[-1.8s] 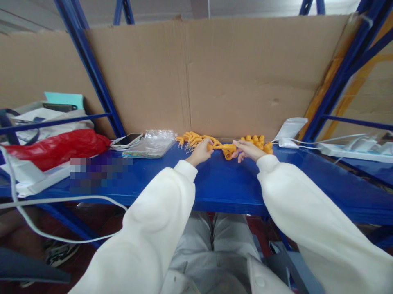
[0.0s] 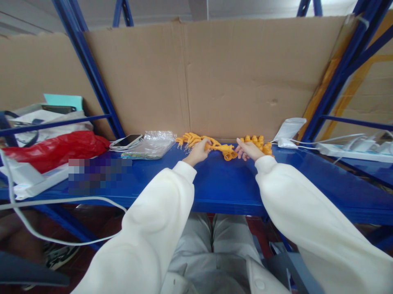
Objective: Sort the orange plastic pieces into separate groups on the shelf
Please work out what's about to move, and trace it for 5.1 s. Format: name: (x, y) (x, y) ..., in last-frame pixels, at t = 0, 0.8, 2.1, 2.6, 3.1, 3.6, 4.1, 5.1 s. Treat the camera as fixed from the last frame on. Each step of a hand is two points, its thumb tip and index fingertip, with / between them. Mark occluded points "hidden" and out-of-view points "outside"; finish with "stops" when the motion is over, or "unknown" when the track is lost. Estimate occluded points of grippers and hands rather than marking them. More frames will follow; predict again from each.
curved orange tube with wires: hidden hidden (207, 134) (199, 131) (206, 151) (205, 150) (202, 157) (205, 148)
orange plastic cup: (268, 149) (268, 149) (268, 149) (268, 149) (268, 149) (266, 154) (265, 159) (248, 156)
left hand: (209, 150)/(211, 145) (212, 145)/(218, 146) (207, 138)/(207, 137) (202, 134)/(205, 132) (212, 146)/(213, 151) (211, 148)/(208, 154) (213, 147)/(204, 153) (209, 148)/(207, 150)
right hand: (234, 138)/(233, 152) (228, 154)/(226, 151) (220, 158)/(216, 153) (222, 157)/(216, 151) (232, 152)/(226, 140) (258, 145)/(259, 142) (263, 151)/(264, 146) (242, 155)/(246, 151)

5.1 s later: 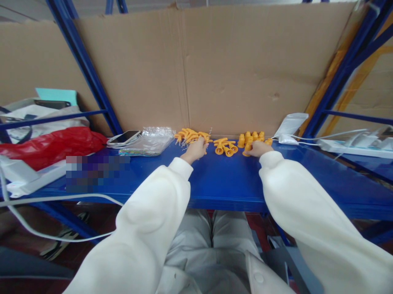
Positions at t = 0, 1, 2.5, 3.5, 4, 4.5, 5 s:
orange plastic cup: (248, 152) (242, 141) (230, 145) (227, 146) (228, 143) stops
right hand: (242, 151)/(246, 147) (242, 144)/(241, 140) (232, 148)/(226, 143) (229, 148)/(222, 143) (228, 147)/(222, 137) (228, 137)/(229, 149) (224, 142)/(226, 144)

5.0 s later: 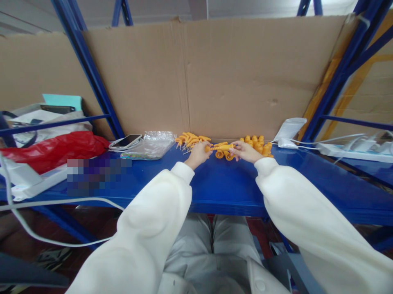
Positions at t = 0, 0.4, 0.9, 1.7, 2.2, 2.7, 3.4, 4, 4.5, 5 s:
curved orange tube with wires: (208, 149) (208, 149) (209, 149) (208, 148) (208, 149) (211, 143) (222, 141) (224, 143) (221, 144) (220, 144)
left hand: (210, 151)/(211, 147) (210, 152)/(212, 147) (210, 152)/(212, 147) (209, 152)/(211, 147) (208, 152)/(211, 147) (208, 145)/(213, 141) (216, 142)/(223, 141) (221, 143)/(223, 143) (228, 159)/(228, 154) (223, 156)/(223, 151)
right hand: (224, 147)/(226, 148) (227, 141)/(232, 154) (226, 146)/(229, 152) (225, 150)/(224, 145) (225, 151)/(224, 146) (227, 150)/(226, 144) (240, 140)/(239, 136) (233, 154)/(230, 151) (235, 155)/(225, 149) unknown

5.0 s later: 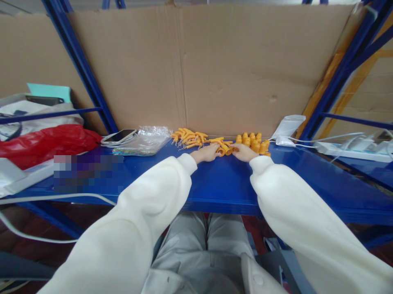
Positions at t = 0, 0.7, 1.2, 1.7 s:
left hand: (219, 153)/(220, 148) (200, 149)/(205, 144) (200, 146)/(205, 147) (203, 145)/(208, 147)

